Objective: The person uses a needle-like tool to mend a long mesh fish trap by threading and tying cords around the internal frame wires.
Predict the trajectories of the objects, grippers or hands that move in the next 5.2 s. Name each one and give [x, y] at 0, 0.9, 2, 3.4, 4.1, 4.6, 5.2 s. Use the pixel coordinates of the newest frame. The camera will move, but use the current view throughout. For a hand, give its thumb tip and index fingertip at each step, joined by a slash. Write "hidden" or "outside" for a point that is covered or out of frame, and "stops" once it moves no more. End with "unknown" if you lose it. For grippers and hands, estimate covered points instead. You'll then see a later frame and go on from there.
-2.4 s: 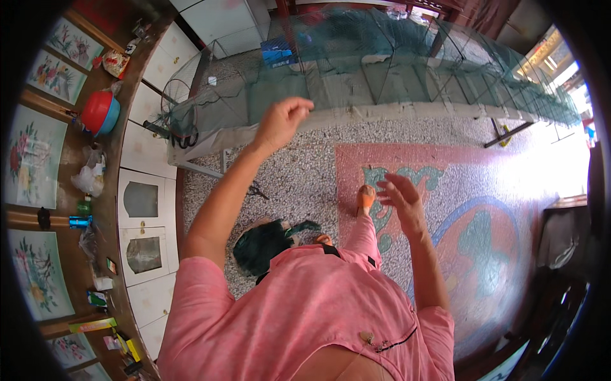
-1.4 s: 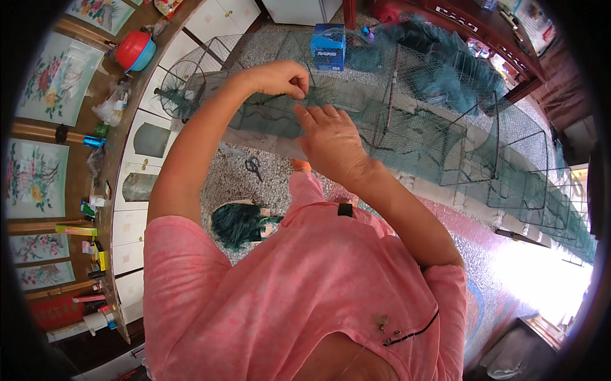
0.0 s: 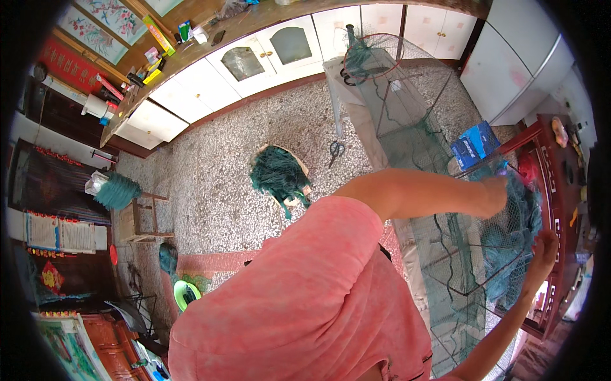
long green mesh fish trap: [449, 248] [455, 251] [477, 247] [490, 320] [464, 361] [469, 367] [473, 372]
left hand: [482, 214]/[486, 205] [498, 164]/[509, 162] [431, 188]/[452, 185] [468, 192]/[479, 172] [478, 360]/[478, 362] [463, 366]/[468, 360] [462, 374]/outside
right hand: [541, 241]/[542, 232] [515, 213]/[527, 195] [483, 161]/[475, 169] [483, 241]/[492, 231] outside outside outside

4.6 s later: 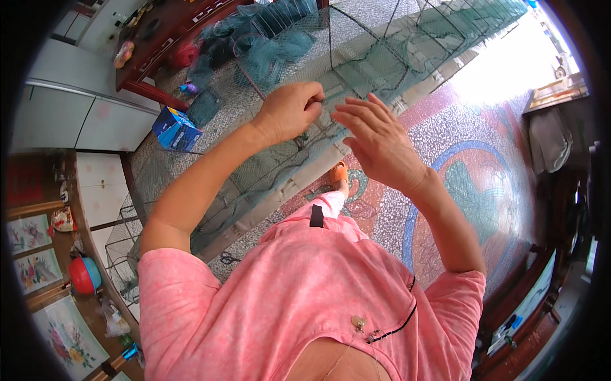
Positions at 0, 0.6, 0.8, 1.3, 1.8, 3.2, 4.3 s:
long green mesh fish trap: [329, 86] [344, 60] [353, 59] [356, 54] [348, 63] [325, 90] [305, 101]
left hand: [323, 108]/[317, 101] [346, 87]/[360, 67] [357, 82]/[371, 54] [364, 59]/[362, 46] [376, 42]/[365, 56] [288, 81]/[273, 64] [295, 151]/[292, 135]
right hand: [354, 143]/[341, 115] [368, 92]/[363, 76] [398, 68]/[393, 59] [396, 58]/[390, 51] [397, 63]/[390, 56] [283, 38]/[271, 32] [269, 88]/[261, 92]

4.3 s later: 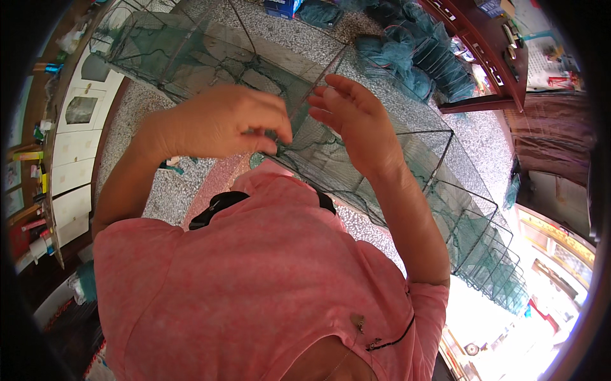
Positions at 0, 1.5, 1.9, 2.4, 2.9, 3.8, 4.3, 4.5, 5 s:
long green mesh fish trap: [329, 133] [460, 251] [457, 236] [469, 238] [470, 232] [460, 232] [452, 230] [449, 229] [438, 217]
left hand: [264, 149]/[280, 139] [466, 252]/[467, 251] [448, 252]/[453, 242] [456, 245]/[459, 241] [455, 260]/[461, 255] [475, 251]/[479, 247] [467, 217]/[483, 201] [470, 217]/[488, 206] [489, 224]/[499, 222]
right hand: [329, 92]/[328, 80] [436, 309]/[437, 299] [440, 307]/[443, 300] [449, 282]/[458, 276] [469, 285]/[475, 278] [491, 254]/[487, 254] [499, 208]/[498, 192] [487, 205]/[483, 189] [495, 201]/[492, 188]

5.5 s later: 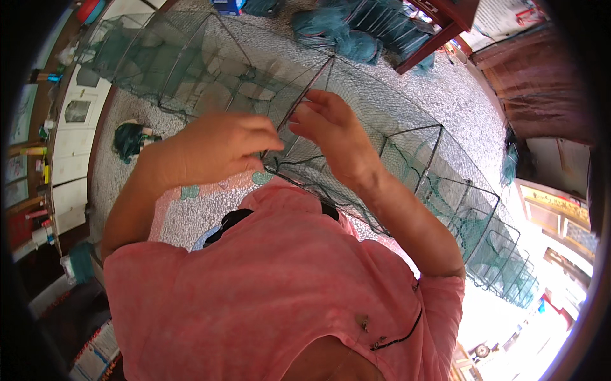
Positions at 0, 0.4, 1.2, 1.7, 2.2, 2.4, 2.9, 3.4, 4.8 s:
long green mesh fish trap: [301, 119] [389, 152] [457, 243] [469, 244] [483, 256] [489, 249] [476, 232] [475, 235] [451, 216]
left hand: [252, 165]/[277, 148] [244, 175]/[276, 156] [389, 248]/[399, 242] [452, 241]/[452, 232] [467, 242]/[466, 240] [465, 250]/[463, 247] [476, 260]/[490, 260] [476, 253]/[485, 252] [498, 222]/[514, 216]
right hand: [306, 107]/[304, 96] [275, 78]/[254, 93] [439, 256]/[439, 237] [447, 306]/[450, 297] [438, 268]/[448, 259] [439, 268]/[446, 261] [508, 274]/[512, 268] [496, 255]/[493, 254] [501, 205]/[502, 191]

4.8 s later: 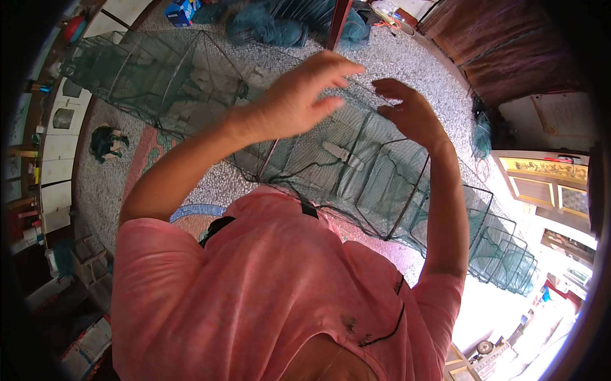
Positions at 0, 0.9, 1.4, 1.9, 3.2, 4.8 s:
long green mesh fish trap: [296, 129] [356, 152] [391, 179] [454, 257] [473, 236] [448, 223]
left hand: [338, 100]/[359, 79] [236, 181]/[272, 165] [254, 185]/[297, 174] [425, 256]/[432, 257] [460, 251]/[459, 248] [467, 208]/[479, 190]
right hand: [386, 104]/[376, 84] [272, 85]/[257, 92] [311, 126]/[325, 109] [430, 289]/[430, 274] [449, 273]/[452, 269] [502, 192]/[504, 181]

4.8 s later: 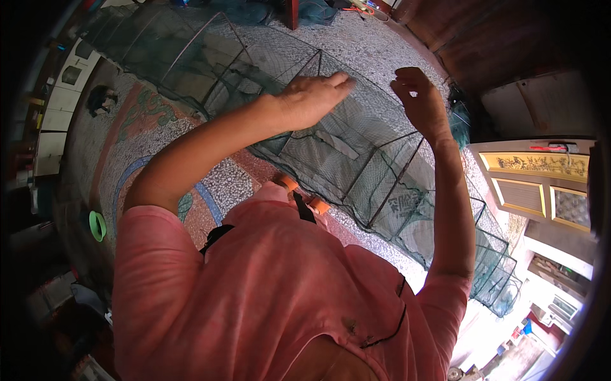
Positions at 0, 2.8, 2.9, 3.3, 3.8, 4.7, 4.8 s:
long green mesh fish trap: [296, 124] [440, 230] [436, 226] [440, 218] [441, 216] [468, 249] [465, 247]
left hand: [327, 105]/[342, 81] [441, 248]/[444, 246] [436, 250]/[438, 245] [436, 254]/[442, 250] [442, 255]/[442, 253] [480, 272]/[475, 264] [482, 269]/[474, 264]
right hand: [391, 86]/[396, 76] [451, 299]/[461, 292] [452, 301]/[463, 294] [445, 286]/[453, 279] [448, 282]/[452, 277] [502, 260]/[504, 254] [502, 251]/[504, 245]

